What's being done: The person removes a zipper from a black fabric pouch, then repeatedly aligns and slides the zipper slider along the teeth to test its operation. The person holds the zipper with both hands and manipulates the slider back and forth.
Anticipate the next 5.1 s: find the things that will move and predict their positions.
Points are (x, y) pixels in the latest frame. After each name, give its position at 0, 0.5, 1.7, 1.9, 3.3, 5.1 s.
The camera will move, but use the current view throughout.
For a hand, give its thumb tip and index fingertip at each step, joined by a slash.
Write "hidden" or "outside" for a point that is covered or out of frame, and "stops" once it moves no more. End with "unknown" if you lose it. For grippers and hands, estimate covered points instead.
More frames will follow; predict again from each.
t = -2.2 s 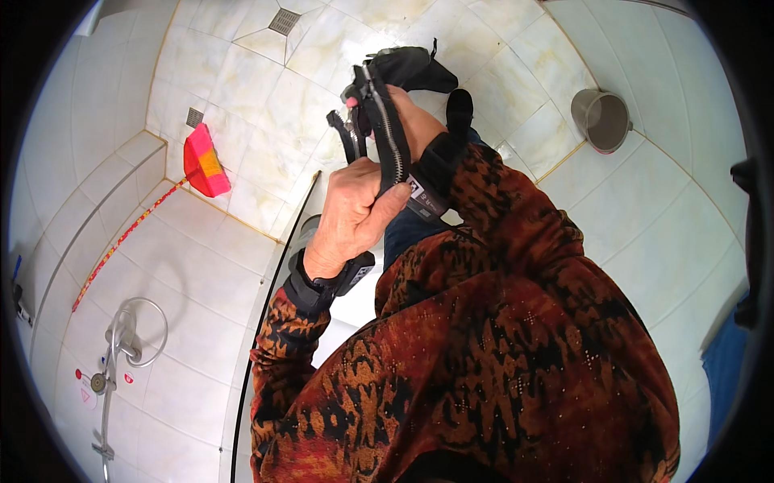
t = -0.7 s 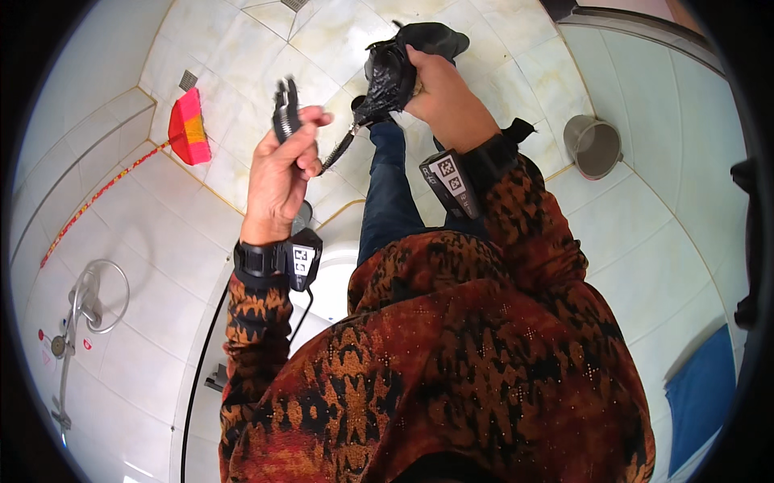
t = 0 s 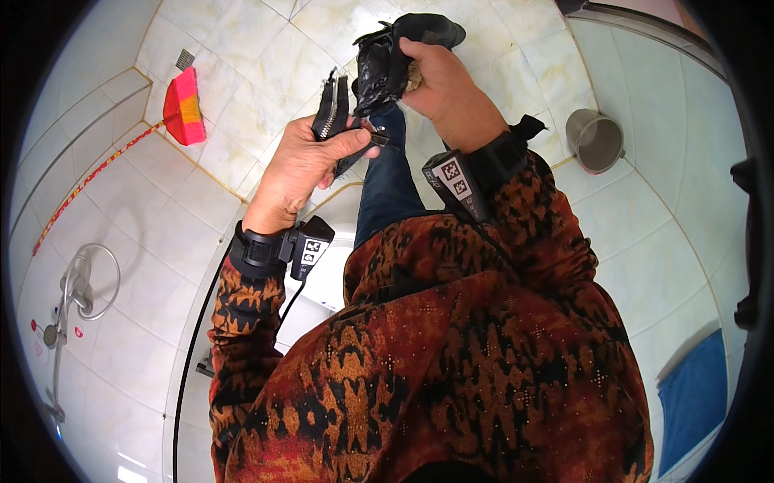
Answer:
black zipper strip with metal teeth: (330, 115) (350, 94) (275, 134) (267, 140) (257, 124) (256, 162)
black fabric pouch: (389, 58) (391, 51) (369, 69) (361, 73) (317, 64) (287, 78)
small knife with wooden handle: (414, 77) hidden (350, 138) (336, 129) (339, 97) (270, 153)
left hand: (362, 129)/(365, 127) (368, 115)/(374, 135) (299, 146)/(304, 167) (287, 155)/(293, 174) (268, 134)/(276, 145) (272, 169)/(279, 173)
right hand: (402, 38)/(389, 42) (403, 29)/(400, 30) (356, 147)/(372, 147) (340, 143)/(353, 138) (349, 93)/(350, 101) (279, 148)/(284, 148)

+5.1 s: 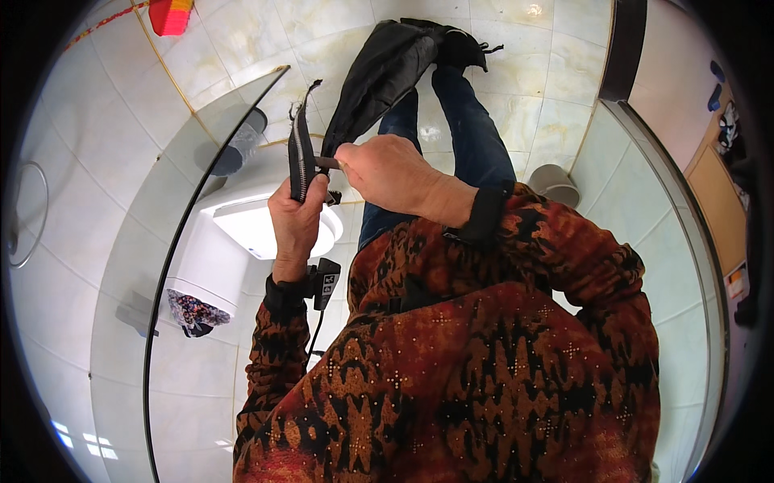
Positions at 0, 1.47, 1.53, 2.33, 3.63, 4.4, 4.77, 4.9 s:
black zipper strip with metal teeth: (301, 155) (296, 164) (298, 163) (292, 158) (283, 149) (270, 159) (279, 154) (286, 169)
black fabric pouch: (385, 72) (371, 87) (370, 86) (369, 84) (366, 75) (358, 66) (362, 71) (365, 71)
small knife with wooden handle: (331, 163) (335, 181) (336, 181) (324, 174) (322, 156) (315, 137) (315, 148) (315, 146)
left hand: (321, 176)/(325, 181) (314, 187)/(319, 200) (315, 186)/(320, 200) (308, 183)/(314, 195) (300, 172)/(308, 187) (282, 173)/(293, 184) (289, 176)/(303, 187) (297, 185)/(307, 200)
right hand: (347, 167)/(350, 165) (354, 195)/(354, 187) (364, 194)/(363, 185) (354, 187)/(350, 179) (355, 171)/(350, 162) (333, 144)/(326, 131) (318, 163)/(321, 141) (319, 154)/(328, 139)

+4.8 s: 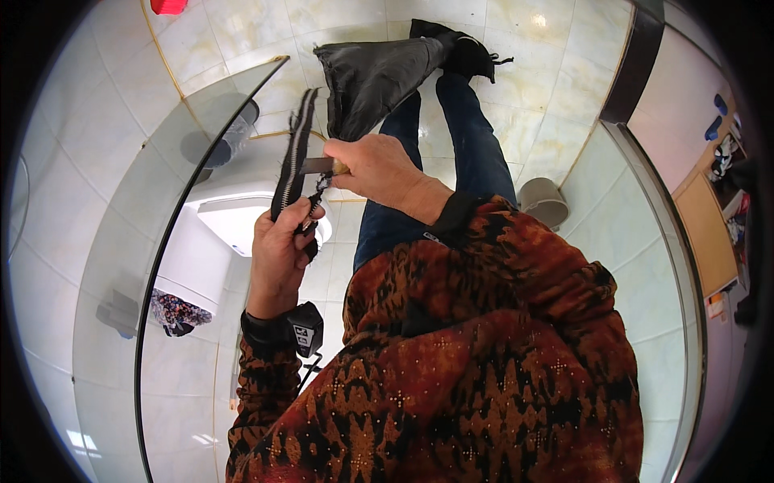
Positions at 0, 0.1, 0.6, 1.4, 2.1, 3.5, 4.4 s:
black zipper strip with metal teeth: (291, 173) (300, 192) (242, 194) (261, 199) (432, 267) (214, 445) (291, 422)
black fabric pouch: (377, 80) (380, 79) (466, 39) (640, 138) (608, 79) stops
small knife with wooden handle: (328, 165) (326, 162) (547, 76) (706, 314) (669, 258) (478, 419) (383, 434)
left hand: (302, 200)/(316, 212) (311, 212)/(321, 228) (261, 217)/(276, 222) (272, 217)/(279, 210) (447, 294)/(439, 266) (287, 460)/(265, 408) (360, 424)/(366, 385)
right hand: (330, 182)/(335, 158) (330, 171)/(341, 155) (525, 74)/(530, 87) (711, 296)/(698, 290) (647, 263)/(645, 261) (459, 438)/(461, 404) (434, 394)/(446, 446)

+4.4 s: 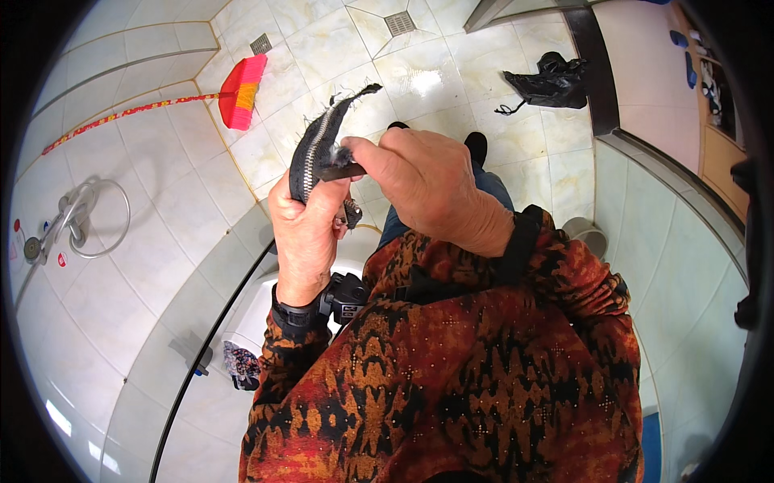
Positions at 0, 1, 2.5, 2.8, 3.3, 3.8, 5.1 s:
black zipper strip with metal teeth: (313, 151) (324, 137) (340, 134) (336, 134) (347, 127) (348, 130) (351, 105)
small knife with wooden handle: (345, 171) (431, 86) (387, 138) (373, 139) (377, 136) (414, 95) (487, 81)
left hand: (337, 171)/(346, 173) (350, 139)/(351, 139) (354, 159)/(361, 149) (353, 159)/(358, 152) (354, 152)/(362, 146) (363, 152)/(365, 151) (313, 89)/(372, 75)
right hand: (375, 176)/(358, 149) (428, 115)/(421, 101) (397, 160)/(400, 149) (390, 161)/(390, 151) (398, 160)/(396, 150) (393, 138)/(393, 141) (454, 112)/(447, 113)

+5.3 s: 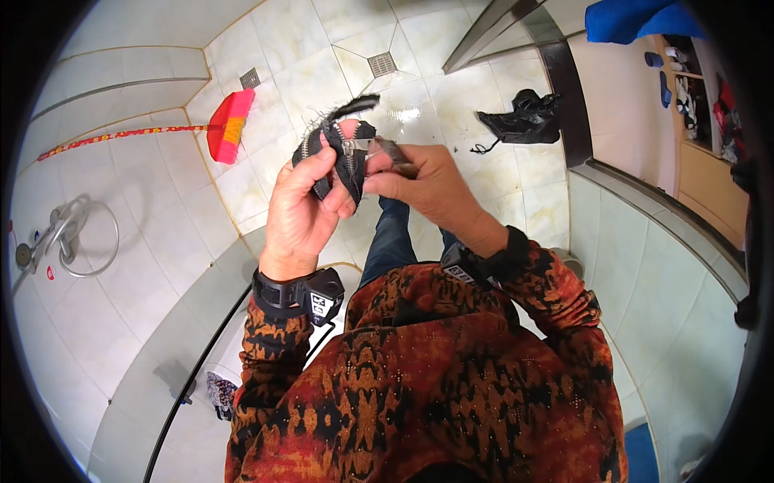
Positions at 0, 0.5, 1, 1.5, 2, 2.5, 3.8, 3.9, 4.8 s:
black zipper strip with metal teeth: (334, 155) (296, 171) (236, 164) (206, 81) (203, 47) (154, 11) (131, 88) (131, 87) (220, 21)
small knife with wooden handle: (398, 157) (364, 164) (444, 89) outside outside stops
left hand: (319, 148)/(349, 129) (295, 162)/(306, 162) (226, 157)/(237, 144) (196, 85)/(208, 70) (197, 53)/(201, 46) (180, 86)/(194, 84) (89, 96)/(101, 78) (91, 94)/(104, 77) (184, 22)/(202, 25)
right hand: (370, 179)/(373, 176) (328, 176)/(341, 180) (426, 76)/(437, 69) outside (212, 26)/(227, 28) (145, 1)/(179, 3) outside outside/(190, 8) (269, 37)/(291, 41)

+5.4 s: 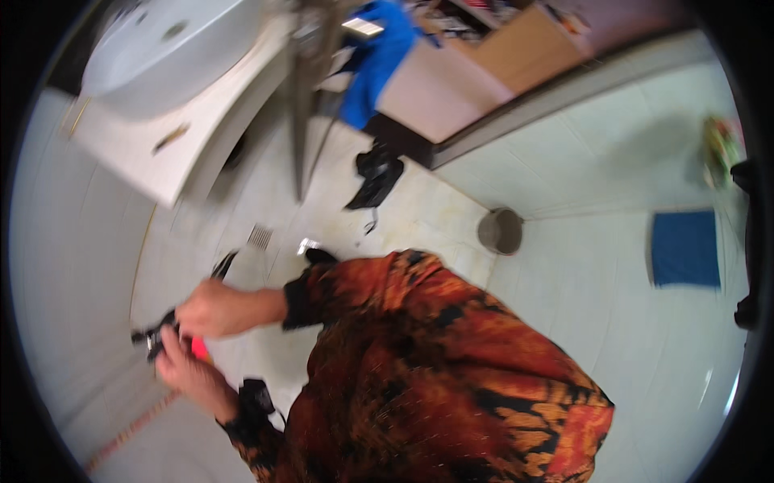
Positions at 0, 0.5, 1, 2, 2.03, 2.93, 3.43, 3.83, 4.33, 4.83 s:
black zipper strip with metal teeth: (167, 328) (164, 354) (156, 364) (161, 367) (159, 365) (169, 357) (180, 367) (205, 369) (204, 371) (201, 359)
left hand: (162, 328)/(170, 323) (151, 369)/(162, 355) (137, 391)/(144, 379) (137, 383)/(147, 375) (138, 383)/(147, 375) (160, 375)/(164, 359) (173, 377)/(174, 367) (197, 369)/(193, 366) (202, 375)/(193, 364) (205, 375)/(197, 361)
right hand: (187, 329)/(197, 324) (191, 318)/(216, 326) (162, 314)/(177, 321) (168, 322)/(177, 331) (173, 329)/(182, 338) (179, 363)/(187, 371) (170, 354)/(167, 358) (176, 369)/(173, 364) (170, 342)/(172, 342) (169, 315)/(174, 311)

